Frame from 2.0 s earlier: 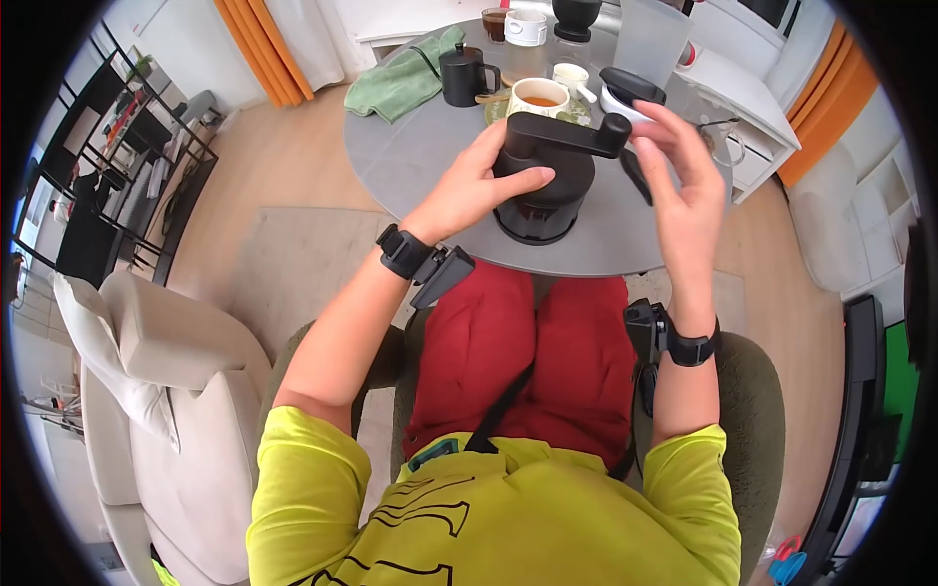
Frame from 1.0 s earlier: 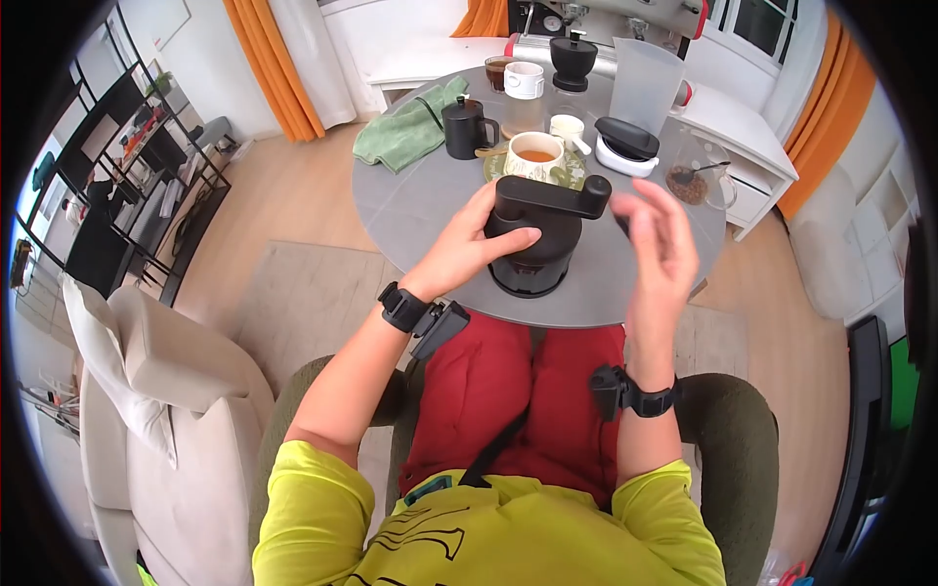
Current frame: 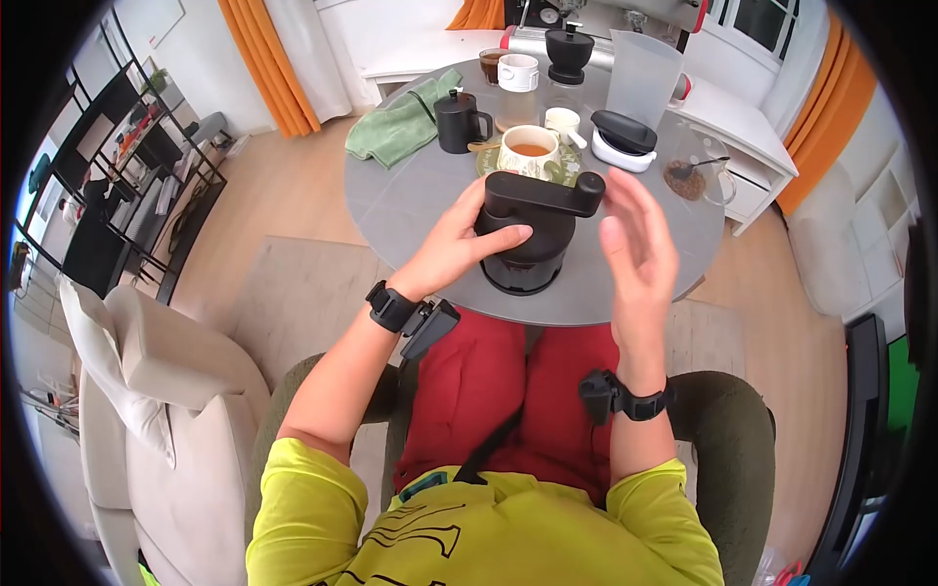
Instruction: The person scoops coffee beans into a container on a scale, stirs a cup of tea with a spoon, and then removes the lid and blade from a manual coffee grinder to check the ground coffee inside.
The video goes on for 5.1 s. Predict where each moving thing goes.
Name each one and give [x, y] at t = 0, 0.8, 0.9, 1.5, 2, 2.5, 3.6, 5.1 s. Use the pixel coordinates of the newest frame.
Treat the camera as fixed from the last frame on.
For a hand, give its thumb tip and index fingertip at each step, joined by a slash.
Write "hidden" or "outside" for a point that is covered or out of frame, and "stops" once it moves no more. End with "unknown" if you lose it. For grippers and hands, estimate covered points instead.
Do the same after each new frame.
right hand: [610, 218]/[621, 177] [630, 217]/[643, 181] [614, 216]/[630, 172] [621, 216]/[636, 181] [603, 225]/[622, 178] [619, 221]/[636, 184] [617, 214]/[626, 181] [607, 228]/[627, 181]

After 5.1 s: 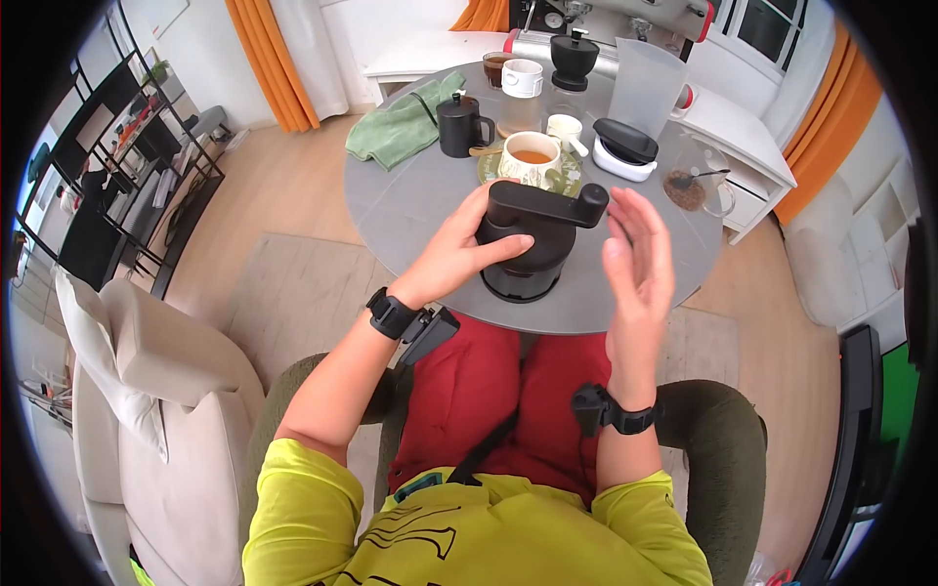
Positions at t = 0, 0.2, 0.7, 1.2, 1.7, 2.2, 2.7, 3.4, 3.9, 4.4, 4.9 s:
left hand: [525, 243]/[518, 183] [527, 244]/[520, 188] [527, 245]/[530, 195] stops
right hand: [608, 241]/[629, 195] [602, 249]/[621, 201] [620, 246]/[633, 203] [666, 209]/[657, 161] [727, 261]/[684, 236] [654, 213]/[643, 191] [635, 227]/[642, 194] [634, 233]/[644, 200] [624, 221]/[635, 187] [621, 245]/[632, 197] [619, 230]/[626, 194]

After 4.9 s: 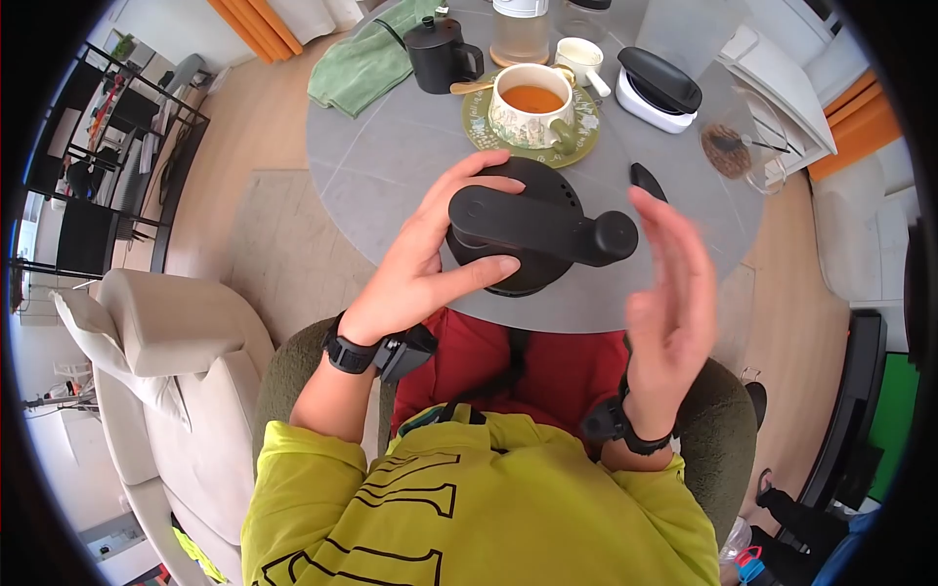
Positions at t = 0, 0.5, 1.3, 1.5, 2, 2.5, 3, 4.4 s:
black grinder lid with crank handle: [517, 226] [517, 226] [515, 224] [515, 225] [507, 201] [351, 119] [378, 134] [379, 136]
right hand: [640, 282]/[662, 218] [643, 288]/[668, 227] [502, 303]/[563, 194] stops

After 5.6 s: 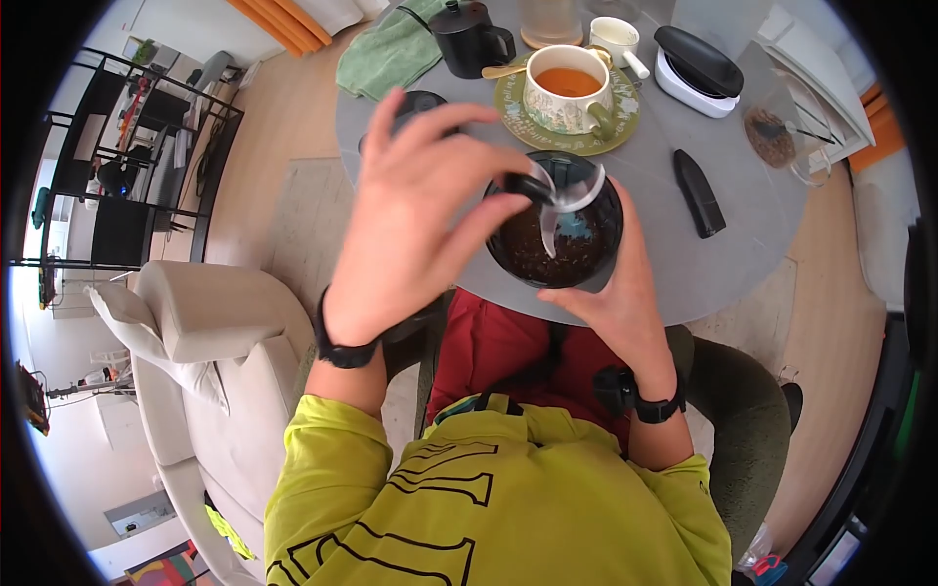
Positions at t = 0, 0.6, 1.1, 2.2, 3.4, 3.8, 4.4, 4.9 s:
dark translucent grinder container: [557, 227] [551, 219] [554, 219] [501, 286] [523, 280] [510, 283] [558, 257] [502, 300]
three-pronged metal blade with black shaft: [548, 196] [416, 199] [426, 193] [414, 198] stops
left hand: [499, 202]/[512, 174] [391, 197]/[392, 177] [408, 199]/[413, 161] [456, 350]/[440, 207] [450, 339]/[440, 202] [448, 331]/[445, 214] [447, 332]/[447, 215] [446, 339]/[448, 227]
right hand: [542, 295]/[612, 181] [542, 293]/[606, 182] [542, 292]/[610, 182] [489, 382]/[561, 212] [502, 352]/[593, 206] [493, 367]/[569, 207] [512, 345]/[618, 207] [487, 383]/[548, 222]

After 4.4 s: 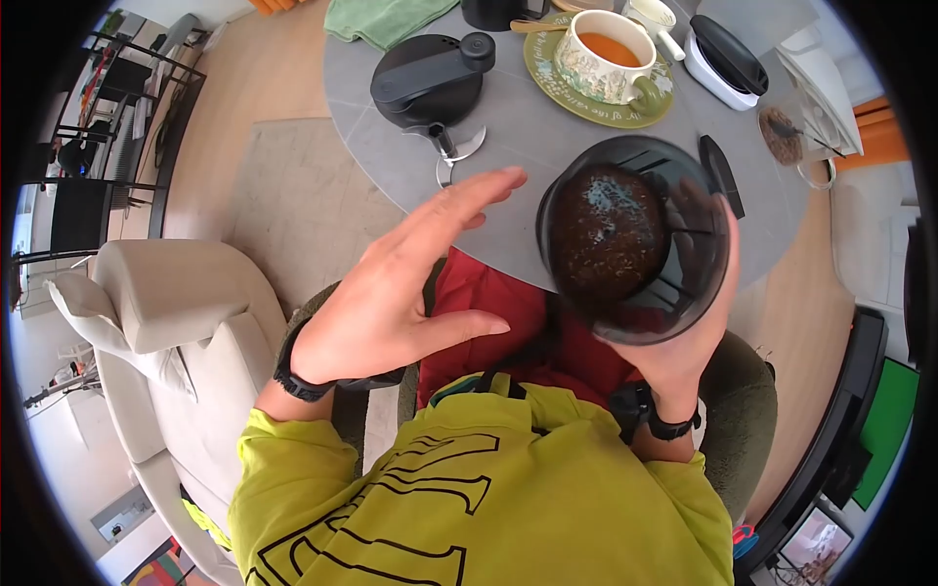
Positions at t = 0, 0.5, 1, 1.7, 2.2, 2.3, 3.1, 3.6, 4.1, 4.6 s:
dark translucent grinder container: [633, 239] [579, 284] [633, 246] [577, 282] [596, 264] [618, 246] [565, 283] [606, 212] [590, 192] [575, 191]
three-pronged metal blade with black shaft: [446, 149] [446, 149] [446, 149] [446, 149] [446, 149] [446, 149] [446, 149] [446, 149] [455, 155] [519, 121]
left hand: [497, 321]/[516, 177] [495, 329]/[514, 192] [497, 336]/[519, 175] [497, 338]/[509, 187] [496, 343]/[507, 166] [497, 344]/[508, 169] [496, 329]/[512, 197] [390, 179]/[386, 118] [436, 150]/[449, 110] [440, 133]/[430, 83]
right hand: [572, 333]/[699, 194] [548, 379]/[639, 201] [571, 340]/[690, 201] [542, 376]/[650, 207] [571, 334]/[693, 198] [566, 339]/[680, 201] [551, 361]/[621, 208] [578, 289]/[670, 170] [579, 267]/[654, 151] [578, 268]/[654, 149]

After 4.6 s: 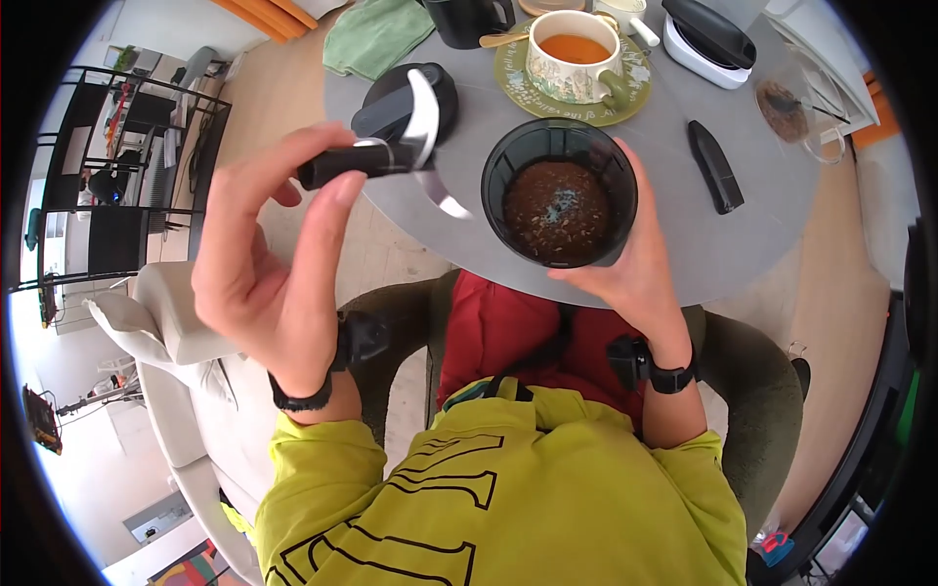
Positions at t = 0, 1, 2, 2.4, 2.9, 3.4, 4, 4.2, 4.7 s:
black grinder lid with crank handle: [399, 103] [399, 103] [408, 108] [403, 106] [518, 118] [574, 183] [562, 185] [570, 186] [571, 189]
three-pronged metal blade with black shaft: [406, 155] [568, 203] [558, 211] [558, 211] [558, 211] hidden hidden hidden hidden
left hand: [357, 175]/[334, 143] [551, 203]/[566, 175] [398, 136]/[375, 98] [382, 127]/[365, 99] [436, 140]/[437, 71] [525, 202]/[533, 128] [521, 204]/[531, 132] [513, 205]/[524, 139] [525, 222]/[511, 153]
right hand: [548, 270]/[616, 143] [552, 274]/[615, 140] [552, 269]/[615, 143] [552, 269]/[618, 143] [554, 270]/[620, 142] [559, 270]/[615, 149] [556, 266]/[616, 145] [561, 264]/[625, 145] [566, 259]/[635, 151]

